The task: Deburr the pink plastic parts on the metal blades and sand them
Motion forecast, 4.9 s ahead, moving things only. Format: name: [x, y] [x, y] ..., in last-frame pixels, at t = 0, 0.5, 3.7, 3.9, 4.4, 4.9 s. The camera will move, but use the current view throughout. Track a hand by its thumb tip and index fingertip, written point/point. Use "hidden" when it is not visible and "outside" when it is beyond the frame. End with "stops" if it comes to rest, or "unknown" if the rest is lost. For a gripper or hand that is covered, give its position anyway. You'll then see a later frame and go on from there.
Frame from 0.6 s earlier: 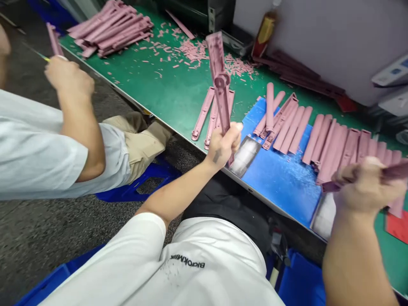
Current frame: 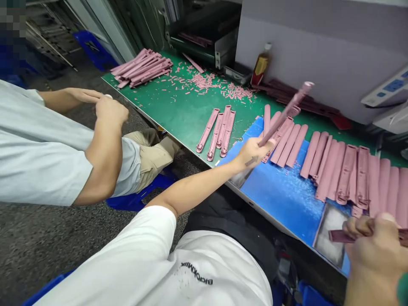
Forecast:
long pink plastic shell: [280, 121] [267, 102] [240, 139] [198, 172] [322, 156] [320, 149]
long pink plastic shell: outside outside outside outside [344, 166] [329, 162]
left hand: [283, 127]/[263, 141] [285, 118]/[262, 135] [271, 147]/[256, 159] [244, 173]/[251, 174] [331, 144]/[334, 142] [325, 136]/[328, 135]

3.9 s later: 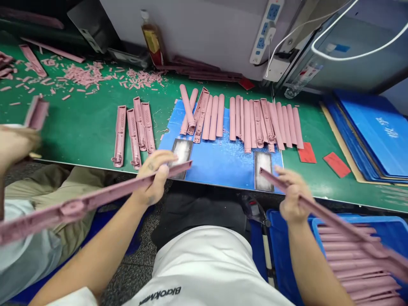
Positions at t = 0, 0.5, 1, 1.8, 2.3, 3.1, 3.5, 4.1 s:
long pink plastic shell: [89, 202] [239, 121] [237, 116] hidden hidden hidden hidden hidden
long pink plastic shell: [335, 223] [256, 123] [246, 124] hidden hidden hidden hidden hidden
pink plastic shell: [120, 135] [120, 135] [120, 135] [120, 135] [120, 135] [120, 135] [124, 136] [69, 97]
pink plastic shell: [149, 128] [149, 128] [149, 128] [149, 128] [149, 128] [149, 128] [169, 126] [276, 155]
left hand: [164, 170]/[177, 167] [239, 109]/[243, 107] [233, 103]/[238, 101] [177, 106]/[183, 97] [197, 121]/[192, 108] [126, 139]/[134, 129] [110, 127]/[112, 124] [76, 110]/[104, 111]
right hand: [290, 190]/[275, 182] [254, 108]/[250, 107] [247, 107]/[243, 104] [197, 118]/[196, 129] unknown

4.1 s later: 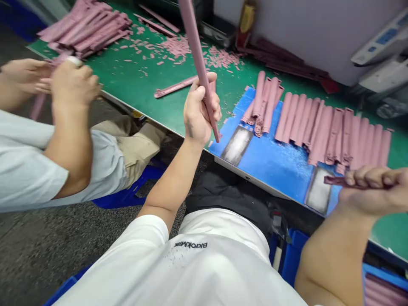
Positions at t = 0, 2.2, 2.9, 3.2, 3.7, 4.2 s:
pink plastic shell: [199, 64] [269, 101] [263, 90] [248, 91] [264, 89] [260, 108]
pink plastic shell: [373, 183] outside [312, 121] [267, 108] outside outside
left hand: [202, 77]/[212, 82] [277, 113]/[250, 127] [273, 110]/[248, 125] [265, 106]/[241, 123] [270, 114]/[245, 132] [268, 119]/[247, 131]
right hand: [401, 164]/[384, 187] [377, 162]/[356, 183] [306, 140]/[302, 149] [271, 119]/[275, 133] outside/[376, 188] [383, 168]/[366, 192]

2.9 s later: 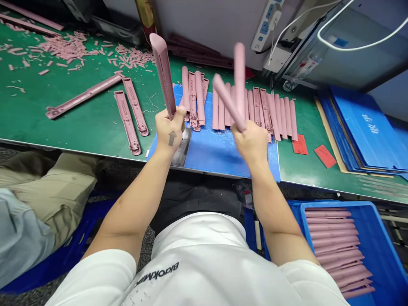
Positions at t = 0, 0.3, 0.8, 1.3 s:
pink plastic shell: [165, 83] [148, 88] [160, 82] [175, 103]
pink plastic shell: [229, 104] [190, 101] [312, 124] [312, 149]
left hand: [186, 101]/[175, 122] [176, 100]/[166, 122] [182, 106]/[172, 130] [191, 112]/[176, 129]
right hand: [233, 122]/[236, 131] [199, 111]/[211, 122] [297, 124]/[286, 145] [281, 128]/[282, 150]

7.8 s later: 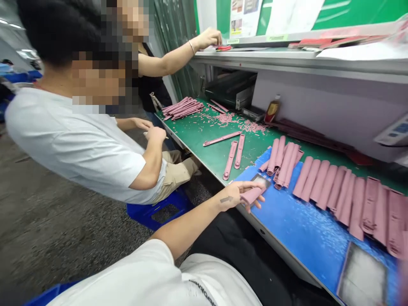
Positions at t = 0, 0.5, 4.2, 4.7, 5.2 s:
pink plastic shell: [252, 194] [262, 155] hidden [236, 198] [278, 145]
left hand: [258, 202]/[264, 191] [279, 162]/[269, 174] unknown

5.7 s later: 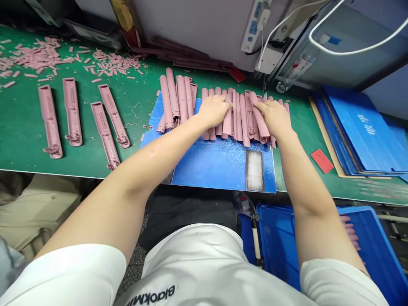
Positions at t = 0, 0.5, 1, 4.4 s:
pink plastic shell: [50, 121] [50, 121] [49, 126] [144, 93]
pink plastic shell: [114, 116] [114, 116] [109, 115] [307, 137]
left hand: [225, 109]/[230, 106] [128, 155]/[139, 145] [57, 137]/[56, 134] [167, 120]/[152, 143]

